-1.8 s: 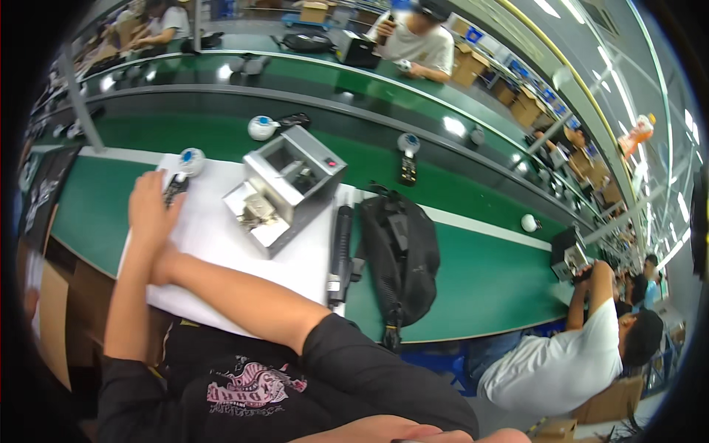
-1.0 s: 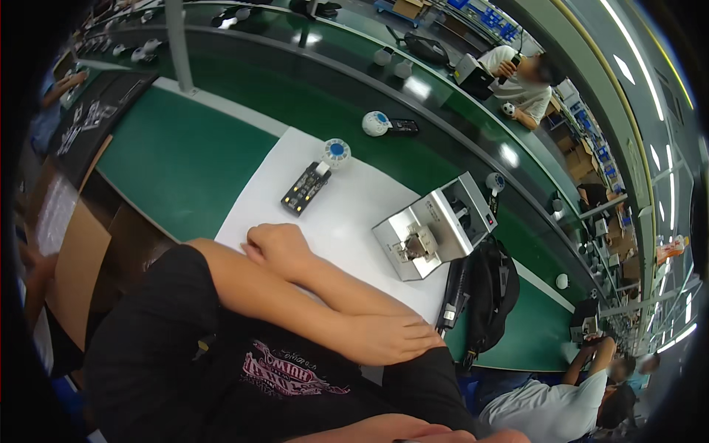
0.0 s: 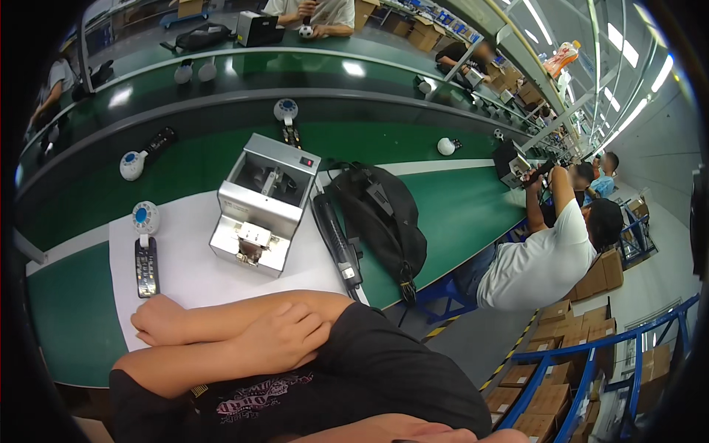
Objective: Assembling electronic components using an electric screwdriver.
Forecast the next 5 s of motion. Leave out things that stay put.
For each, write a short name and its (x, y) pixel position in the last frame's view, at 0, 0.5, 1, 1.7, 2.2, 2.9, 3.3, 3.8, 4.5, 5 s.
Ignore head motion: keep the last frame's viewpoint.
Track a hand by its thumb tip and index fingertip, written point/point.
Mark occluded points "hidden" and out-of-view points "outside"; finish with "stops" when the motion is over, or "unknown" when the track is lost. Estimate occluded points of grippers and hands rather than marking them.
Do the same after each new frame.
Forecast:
white and blue ball-head fan with open black handle: (288, 123) (288, 123) (288, 123) (288, 123) (202, 131) (134, 235) (111, 259) (117, 250) stops
left hand: (312, 353)/(327, 329) (313, 349)/(320, 335) (315, 352)/(319, 337) (238, 231)/(228, 229) (198, 143)/(184, 124) (140, 251)/(121, 237) (154, 267)/(121, 246) (135, 258)/(111, 232) (136, 245)/(111, 221) (150, 257)/(130, 236)
right hand: (145, 338)/(150, 330) (143, 341)/(147, 333) (144, 340)/(149, 332) (154, 346)/(151, 338) (160, 388)/(141, 382) (165, 363)/(161, 359) (167, 381)/(163, 373) (160, 367)/(159, 361) (182, 321)/(184, 318) (195, 318)/(201, 320)

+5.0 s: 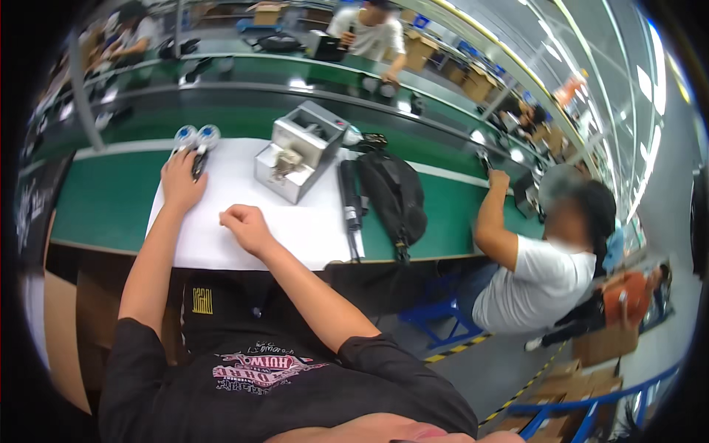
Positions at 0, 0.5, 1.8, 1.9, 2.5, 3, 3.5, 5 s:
left hand: (200, 175)/(192, 153) (198, 182)/(190, 158) (230, 208)/(231, 200) (239, 222)/(238, 218) (244, 240)/(242, 238) (246, 238)/(245, 237) (246, 230)/(242, 227) (51, 226)/(40, 207)
right hand: (218, 219)/(221, 226) (213, 239)/(219, 243) (246, 256)/(252, 257) (263, 252)/(268, 253) (280, 246)/(282, 247) (282, 238)/(285, 242) (269, 235)/(276, 241) (272, 236)/(279, 242)

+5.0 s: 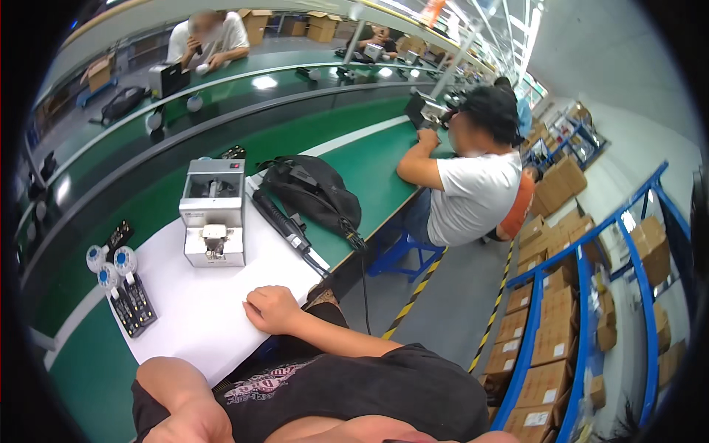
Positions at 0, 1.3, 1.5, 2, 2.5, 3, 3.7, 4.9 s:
white and blue ball-head fan with open black handle: (133, 285) (133, 285) (133, 285) (133, 285) (133, 285) (199, 294) (199, 296) (201, 301)
black corded electric screwdriver: (280, 220) (302, 208) (343, 244) (269, 233) (387, 225) (337, 214) (236, 208) (228, 238)
right hand: (247, 305)/(256, 306) (313, 240)/(325, 225) (342, 274)/(336, 252) (331, 310)/(319, 287) (376, 212)/(368, 190) (339, 181)/(321, 168) (204, 196)/(207, 187) (209, 227)/(204, 216)

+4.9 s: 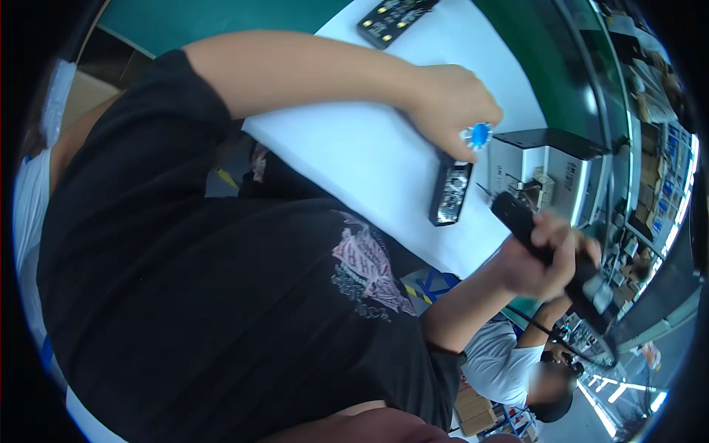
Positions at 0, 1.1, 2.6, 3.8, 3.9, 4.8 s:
white and blue ball-head fan with open black handle: (459, 168) (456, 166) (457, 163) (456, 157) (458, 156) outside
black corded electric screwdriver: (554, 260) (533, 258) (534, 278) (521, 288) (522, 284) (478, 293)
left hand: (470, 158)/(476, 126) (469, 151)/(484, 133) (465, 142)/(483, 126) (470, 137)/(488, 117) (472, 136)/(490, 117) outside
right hand: (576, 252)/(590, 251) (545, 242)/(571, 228) (549, 260)/(558, 261) (535, 263)/(544, 266) (534, 259)/(545, 260) (474, 257)/(499, 270)

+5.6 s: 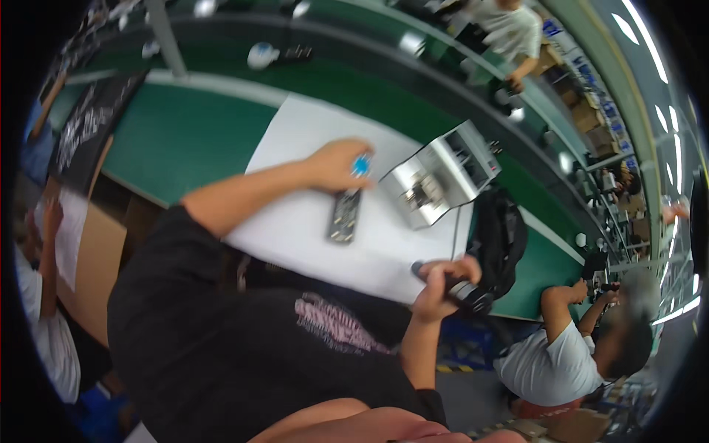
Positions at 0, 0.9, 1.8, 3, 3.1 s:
black corded electric screwdriver: (454, 288) (428, 199) (482, 205) (440, 207) (458, 210)
right hand: (438, 267)/(457, 259) (426, 176)/(435, 165) (474, 179)/(483, 175) (445, 186)/(451, 179) (462, 188)/(470, 183)

